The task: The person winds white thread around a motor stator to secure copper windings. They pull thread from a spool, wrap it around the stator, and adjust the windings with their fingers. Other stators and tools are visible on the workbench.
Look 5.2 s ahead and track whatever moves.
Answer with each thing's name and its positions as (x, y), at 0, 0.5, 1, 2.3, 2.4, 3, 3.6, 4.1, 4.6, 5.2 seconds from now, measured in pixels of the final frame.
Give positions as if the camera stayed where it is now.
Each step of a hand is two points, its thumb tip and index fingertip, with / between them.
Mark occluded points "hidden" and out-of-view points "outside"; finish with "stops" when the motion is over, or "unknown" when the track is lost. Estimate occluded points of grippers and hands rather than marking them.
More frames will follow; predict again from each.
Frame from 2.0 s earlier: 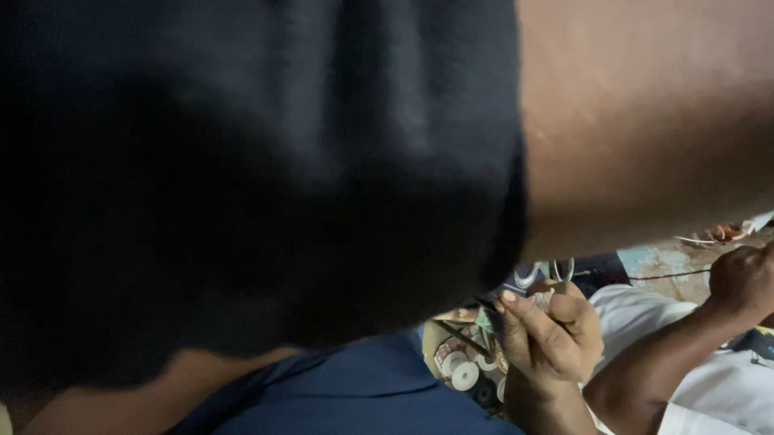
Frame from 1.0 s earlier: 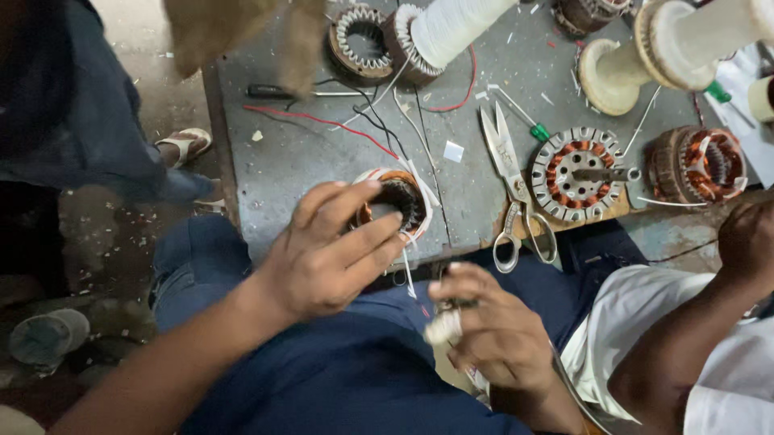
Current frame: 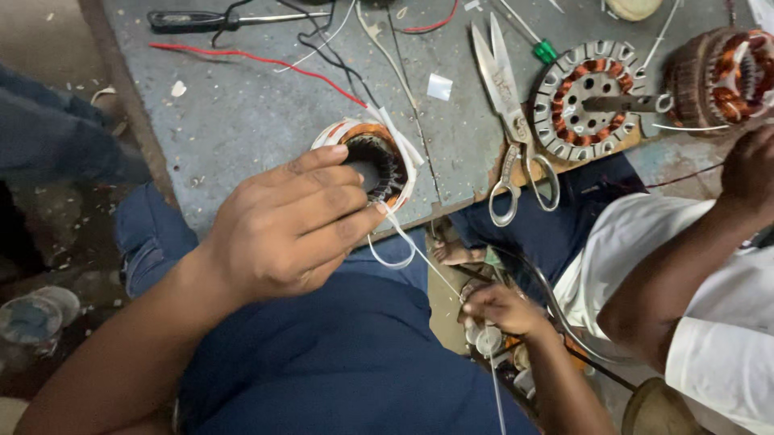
small motor stator with copper windings and lead wires: (366, 167) (368, 177) (361, 183) (377, 206) (375, 202) (377, 198) (373, 206) (365, 198) (363, 185) (361, 177)
length of white binding thread: (429, 263) (418, 330) (392, 316) (389, 298) (385, 299) (397, 272) (379, 290) (362, 317) (379, 300) (408, 288)
left hand: (356, 225)/(379, 210) (360, 241)/(379, 222) (362, 238)/(370, 232) (365, 250)/(357, 241) (362, 257)/(354, 244) (361, 253)/(352, 245) (364, 258)/(354, 245) (361, 248)/(347, 224) (365, 243)/(371, 224) (357, 244)/(377, 216)
right hand: (464, 313)/(463, 322) (398, 243)/(409, 220) (459, 327)/(443, 314) (477, 401)/(488, 396) (490, 376)/(502, 376) (456, 220)/(460, 214) (443, 248)/(412, 224) (421, 233)/(377, 204) (405, 246)/(393, 240) (608, 237)/(604, 220)

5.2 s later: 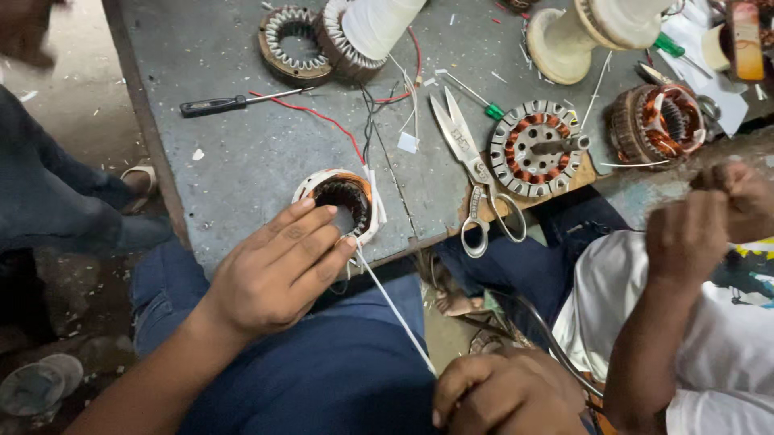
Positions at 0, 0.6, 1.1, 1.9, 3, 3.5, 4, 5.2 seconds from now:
small motor stator with copper windings and lead wires: (339, 208) (345, 206) (346, 216) (346, 220) (369, 236) (361, 235) (362, 236) (336, 220)
length of white binding thread: (395, 309) (407, 290) (424, 368) (386, 325) (407, 319) (389, 307) hidden (335, 291)
left hand: (340, 263)/(354, 238) (344, 265)/(357, 238) (346, 270)/(359, 246) (353, 272)/(358, 252) (353, 280)/(346, 265) (348, 284)/(339, 272) (342, 289)/(336, 277) (315, 268)/(333, 247)
right hand: (558, 242)/(556, 229) (461, 324)/(436, 335) (398, 313)/(399, 294) (460, 295)/(448, 307) (644, 215)/(648, 224) (552, 243)/(559, 234) (423, 272)/(423, 255) (346, 280)/(336, 276)

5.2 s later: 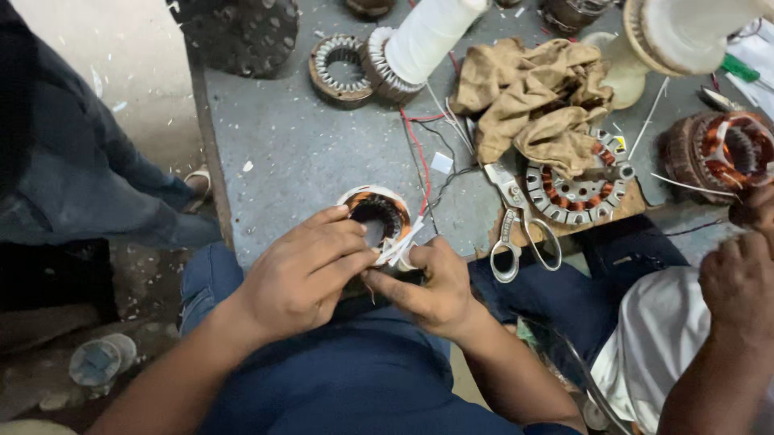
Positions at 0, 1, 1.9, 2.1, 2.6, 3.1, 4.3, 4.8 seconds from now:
small motor stator with copper windings and lead wires: (375, 225) (393, 230) (378, 229) (380, 228) (380, 226) (372, 227) (375, 225) (366, 225)
length of white binding thread: (371, 294) (405, 286) (426, 299) (397, 281) (429, 304) (427, 303) (429, 273) (426, 272)
left hand: (353, 269)/(371, 250) (358, 271)/(382, 263) (347, 272)/(380, 266) (354, 272)/(380, 267) (346, 271)/(374, 260) (350, 279)/(376, 262) (351, 272)/(376, 259) (383, 270)/(374, 261)
right hand: (383, 284)/(373, 279) (446, 326)/(451, 314) (409, 270)/(401, 256) (399, 272)/(403, 257) (396, 267)/(402, 239) (393, 269)/(395, 249) (543, 299)/(517, 310) (471, 344)/(485, 332)

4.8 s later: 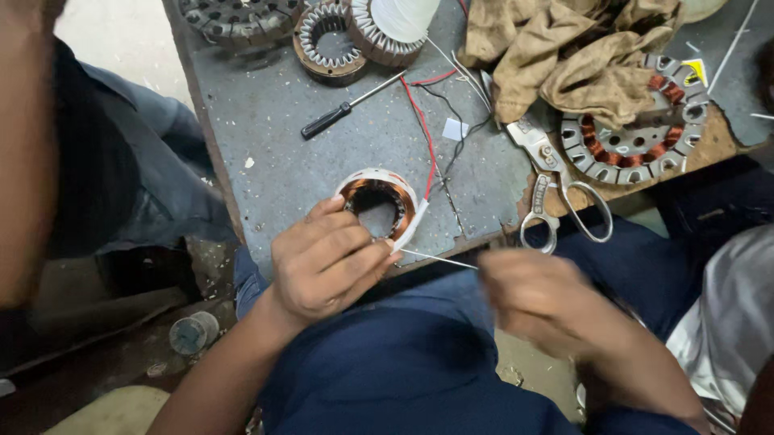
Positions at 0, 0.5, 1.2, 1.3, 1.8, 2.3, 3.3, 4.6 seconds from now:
small motor stator with copper windings and lead wires: (376, 210) (380, 210) (380, 204) (386, 212) (389, 224) (409, 231) (410, 216) (409, 217)
length of white binding thread: (440, 259) (447, 261) (477, 261) (474, 281) (496, 305) (465, 327) (439, 292) (430, 294)
left hand: (399, 256)/(387, 248) (399, 262)/(389, 237) (386, 245)/(376, 231) (387, 248)/(376, 236) (398, 251)/(384, 236) (403, 268)/(385, 253) (404, 276)/(393, 260) (403, 280)/(392, 264)
right hand: (490, 339)/(512, 321) (557, 336)/(537, 323) (703, 242)/(705, 248) outside outside (641, 210)/(653, 210) (475, 253)/(449, 240) (471, 258)/(448, 239)

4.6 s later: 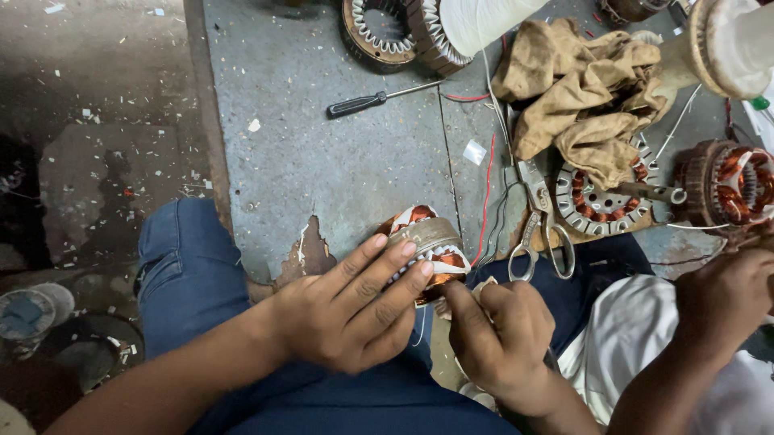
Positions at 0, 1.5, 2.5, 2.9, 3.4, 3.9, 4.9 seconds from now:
small motor stator with copper windings and lead wires: (423, 251) (424, 255) (429, 247) (418, 232) (416, 216) (412, 220) (414, 228)
length of white binding thread: (421, 330) (424, 347) (424, 313) (466, 271) (451, 240) (454, 251) (419, 288)
left hand: (408, 317)/(395, 296) (407, 312)/(393, 296) (407, 305)/(397, 294) (416, 265)/(386, 244) (413, 266)/(419, 243) (404, 265)/(420, 250) (408, 268)/(422, 261)
right hand: (461, 298)/(454, 280) (444, 293)/(443, 279) (444, 291)/(445, 277) (450, 290)/(451, 284) (411, 278)/(441, 264) (410, 288)/(436, 279) (420, 327)/(438, 317)

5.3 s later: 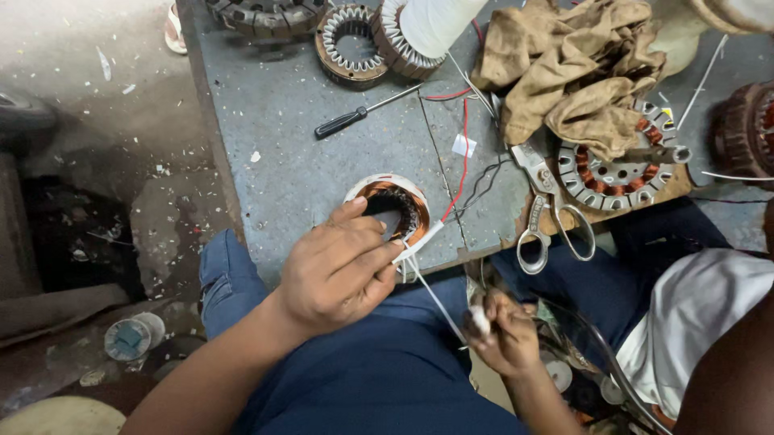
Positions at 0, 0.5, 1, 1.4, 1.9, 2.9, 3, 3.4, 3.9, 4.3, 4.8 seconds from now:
length of white binding thread: (438, 303) (461, 326) (417, 275) (422, 275) (432, 267) (435, 302) (435, 301) (436, 313) (424, 362) (405, 321) (411, 333)
thin wire lacing needle: hidden hidden hidden hidden hidden hidden hidden (485, 322) (426, 293) (423, 279) (425, 294)
left hand: (387, 251)/(396, 245) (388, 255)/(397, 244) (384, 259)/(389, 247) (393, 265)/(389, 251) (398, 275)/(393, 252) (384, 256)/(382, 236) (385, 258)/(380, 230) (386, 254)/(372, 223) (390, 258)/(374, 222) stops
right hand: (506, 311)/(493, 319) (500, 327)/(505, 320) (419, 295)/(420, 280) (484, 297)/(475, 313) (507, 315)/(488, 317) (489, 356)/(490, 358) (490, 352)/(493, 353) (475, 296)/(490, 294) (409, 252)/(423, 253) (425, 264)/(438, 271) (424, 246)/(435, 252)

